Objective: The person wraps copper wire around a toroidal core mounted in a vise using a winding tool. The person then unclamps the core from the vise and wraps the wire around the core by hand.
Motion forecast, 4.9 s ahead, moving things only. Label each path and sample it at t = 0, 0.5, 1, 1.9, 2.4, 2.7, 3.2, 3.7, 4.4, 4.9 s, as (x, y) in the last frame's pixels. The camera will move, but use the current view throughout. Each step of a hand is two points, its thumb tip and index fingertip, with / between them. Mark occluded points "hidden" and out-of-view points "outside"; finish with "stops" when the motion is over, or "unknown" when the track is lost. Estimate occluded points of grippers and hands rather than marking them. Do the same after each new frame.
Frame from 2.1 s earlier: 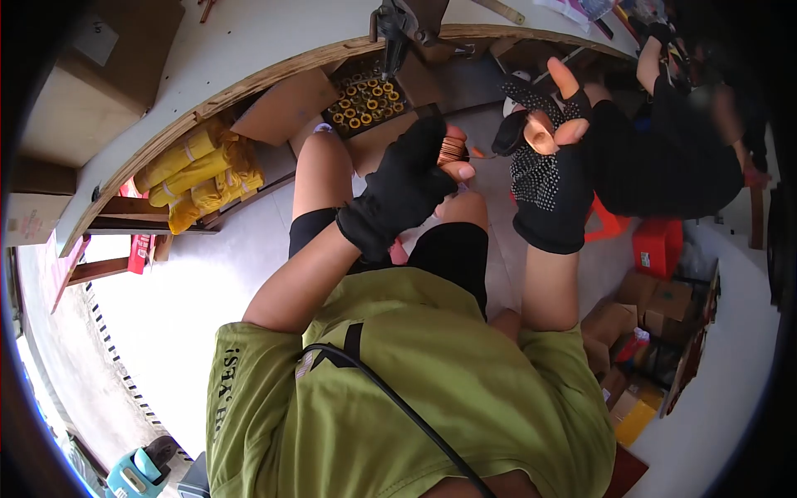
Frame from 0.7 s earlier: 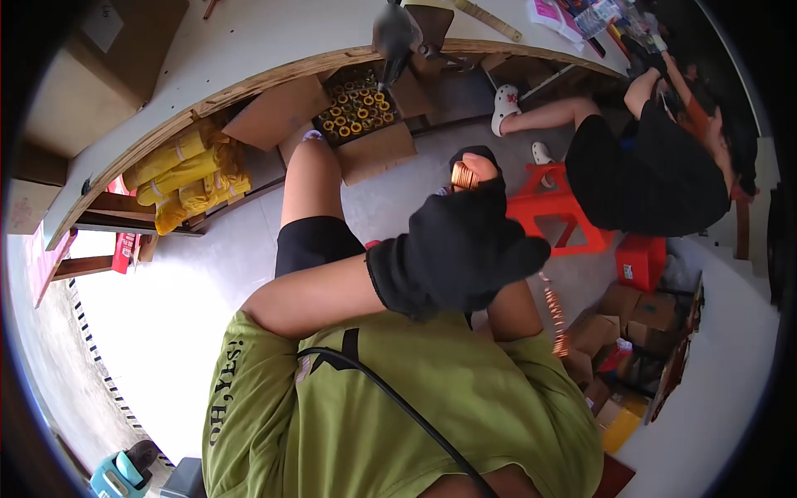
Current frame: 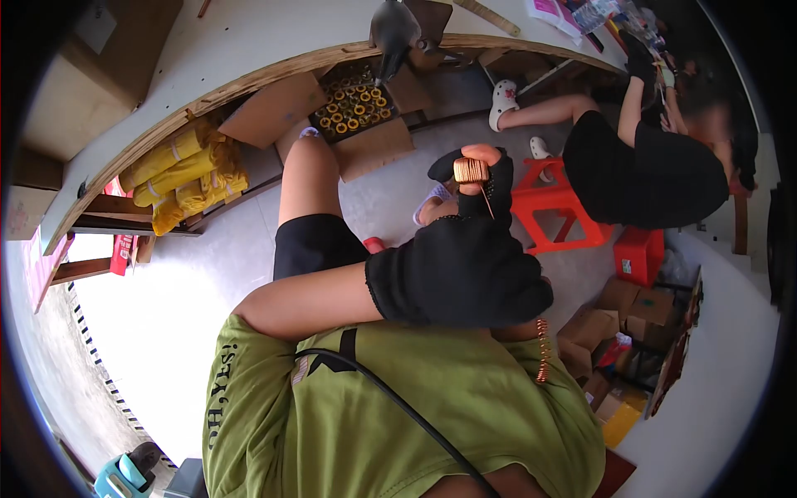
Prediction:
copper-wound toroidal core: (471, 169) (486, 164) (484, 153) (481, 132) (468, 12) outside outside outside outside outside
length of copper wire: (542, 339) (630, 261) (650, 148) (656, 115) outside outside outside outside outside outside
left hand: (510, 287)/(534, 277) (476, 183)/(490, 149) (479, 174)/(478, 138) (486, 162)/(461, 114) (436, 23)/outside outside outside outside outside outside
right hand: (457, 177)/(457, 156) (489, 175)/(480, 137) (496, 165)/(471, 129) (475, 149)/(468, 114) (471, 25)/outside outside outside outside (501, 46)/(476, 40) (379, 76)/(377, 68)

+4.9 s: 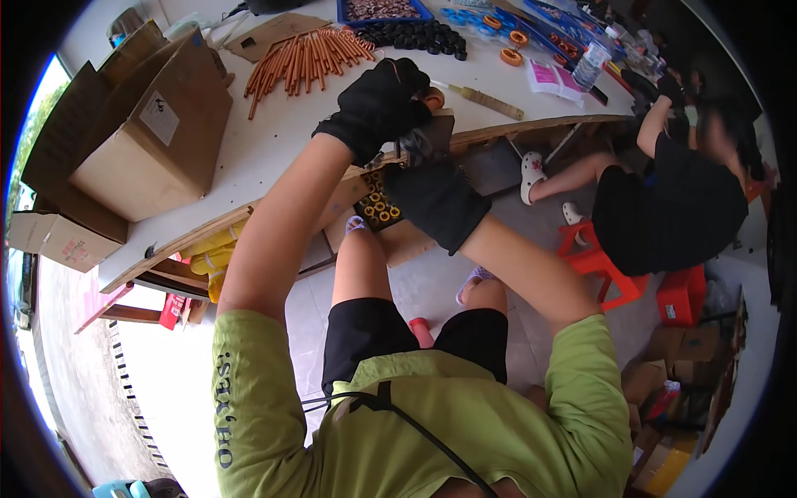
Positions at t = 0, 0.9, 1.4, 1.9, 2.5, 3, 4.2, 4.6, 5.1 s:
length of copper wire: (396, 70) (384, 84) (375, 84) (328, 78) (331, 73) (329, 73) (381, 215) (406, 189) (415, 185)
white-tipped winding hook tool: (483, 100) (483, 100) (483, 100) (483, 100) (483, 100) (483, 100) (488, 205) (468, 265) (462, 271)
metal vise handle: hidden (418, 177) (401, 158) (391, 164) (383, 173) (375, 180) hidden hidden hidden
left hand: (435, 103)/(423, 91) (431, 107)/(426, 92) (430, 91)/(437, 85) (443, 95)/(447, 99) (441, 101)/(446, 99) (408, 68)/(419, 78) (384, 163)/(409, 154) (387, 209)/(398, 213) (392, 215)/(400, 223)
right hand: (403, 186)/(401, 179) (421, 172)/(431, 163) (399, 170)/(398, 167) (394, 167)/(387, 154) (392, 136)/(367, 107) (389, 190)/(374, 190) (497, 225)/(485, 221) (482, 299)/(481, 276) (483, 292)/(461, 290)

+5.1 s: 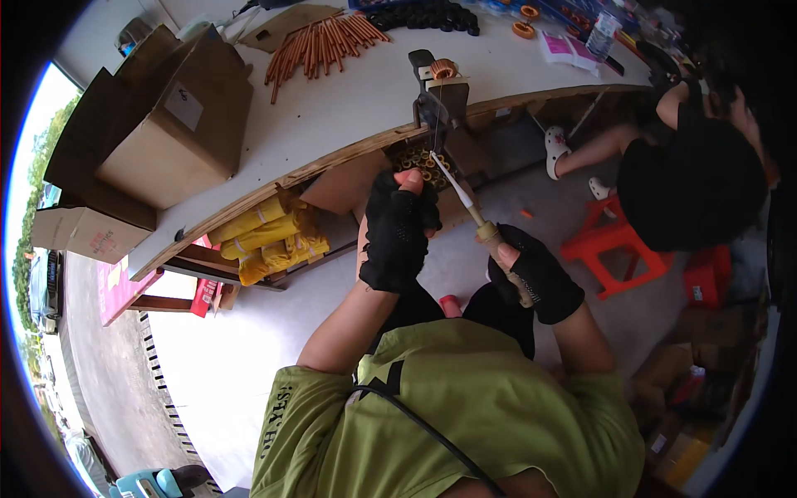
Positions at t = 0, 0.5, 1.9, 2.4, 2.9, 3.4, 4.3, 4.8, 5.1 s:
length of copper wire: (433, 147) (436, 151) (444, 182) (434, 175) (429, 175) (444, 169) (451, 178) (491, 203) (507, 199)
white-tipped winding hook tool: (484, 229) (477, 231) (484, 247) (512, 188) (443, 136) (437, 167) (489, 249) (524, 284) (581, 371)
left hand: (413, 175)/(421, 184) (419, 178)/(425, 181) (472, 219)/(471, 216) (445, 182)/(426, 154) (455, 253)/(449, 179) (440, 192)/(443, 193) (445, 206)/(447, 199) (475, 152)/(483, 141) (456, 162)/(486, 150)
right hand: (505, 248)/(484, 249) (484, 263)/(476, 240) (487, 279)/(473, 261) (488, 213)/(503, 182) (435, 171)/(431, 148) (440, 205)/(441, 164) (505, 266)/(477, 263) (522, 309)/(520, 286) (575, 369)/(583, 360)

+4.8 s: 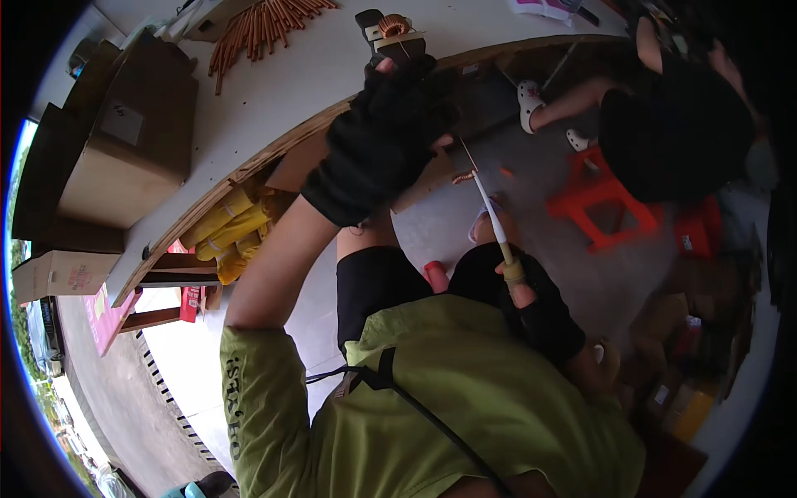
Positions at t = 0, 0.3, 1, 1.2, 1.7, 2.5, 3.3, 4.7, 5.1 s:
length of copper wire: (463, 172) (481, 164) outside outside outside (339, 35) hidden outside outside
white-tipped winding hook tool: (509, 259) (578, 333) (480, 115) (456, 75) (449, 107) (444, 134) (424, 136) (428, 141) (436, 144)
left hand: (437, 115)/(446, 101) (417, 129)/(451, 111) outside outside outside (313, 10)/(316, 10) (467, 241)/(465, 244) outside/(364, 4) outside
right hand: (510, 287)/(505, 259) (571, 332)/(579, 322) (483, 136)/(480, 100) (465, 92)/(462, 64) (449, 126)/(453, 94) (445, 167)/(455, 147) (435, 185)/(441, 143) (421, 165)/(432, 135) (429, 171)/(439, 140)

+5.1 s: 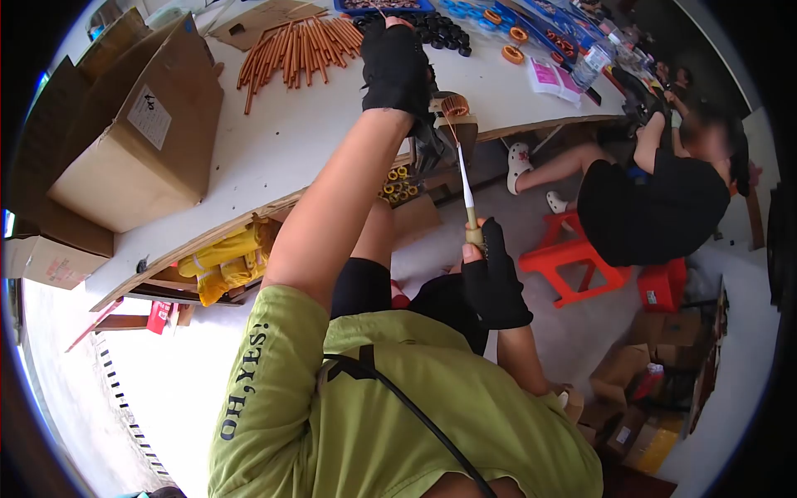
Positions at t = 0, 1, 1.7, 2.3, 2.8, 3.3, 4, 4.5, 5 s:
length of copper wire: (380, 12) (462, 203) (457, 249) (418, 20) (446, 23) (470, 92) (461, 92) (470, 99) (456, 10)
white-tipped winding hook tool: (472, 224) hidden (498, 352) (516, 277) (508, 246) (477, 157) (498, 206) (493, 153) (488, 181)
left hand: (414, 22)/(418, 30) (640, 290)/(661, 258) (463, 186)/(474, 185) (398, 61)/(405, 50) (441, 53)/(435, 39) (457, 62)/(456, 61) (456, 52)/(460, 59) (462, 65)/(464, 65) (452, 38)/(455, 36)
right hand: (463, 247)/(473, 221) (496, 395)/(489, 384) (500, 348)/(487, 348) (515, 286)/(509, 277) (499, 258)/(506, 241) (482, 166)/(469, 162) (498, 224)/(504, 199) (493, 174)/(494, 138) (483, 207)/(493, 173)

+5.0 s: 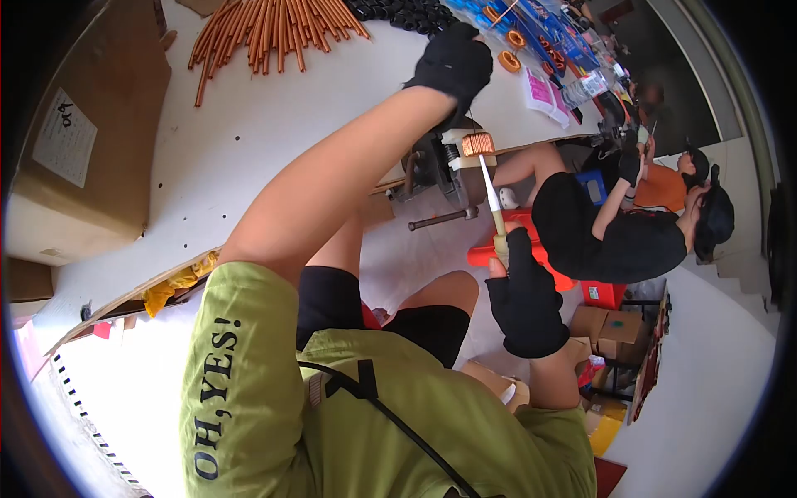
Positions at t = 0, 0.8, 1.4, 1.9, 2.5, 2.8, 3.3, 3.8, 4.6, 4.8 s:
length of copper wire: (498, 20) (550, 268) (538, 24) (527, 34) (542, 91) (532, 116) (420, 192) (497, 69) (539, 98) (567, 99)
white-tipped winding hook tool: (501, 237) (524, 412) (490, 291) (490, 232) (483, 247) (479, 224) (470, 290) (478, 284) (490, 224) (507, 231)
left hand: (485, 52)/(486, 49) (488, 212)/(496, 206) (511, 26)/(517, 38) (492, 29)/(493, 34) (497, 77)/(501, 74) (492, 15)/(492, 6) (357, 140)/(366, 133) outside (494, 47)/(501, 41) (511, 68)/(514, 67)
right hand: (491, 265)/(507, 230) (516, 414)/(519, 400) (484, 311)/(493, 280) (487, 256)/(477, 241) (472, 277)/(490, 244) (474, 245)/(462, 240) (459, 312)/(453, 299) (466, 304)/(465, 289) (488, 248)/(476, 241) (506, 251)/(500, 233)

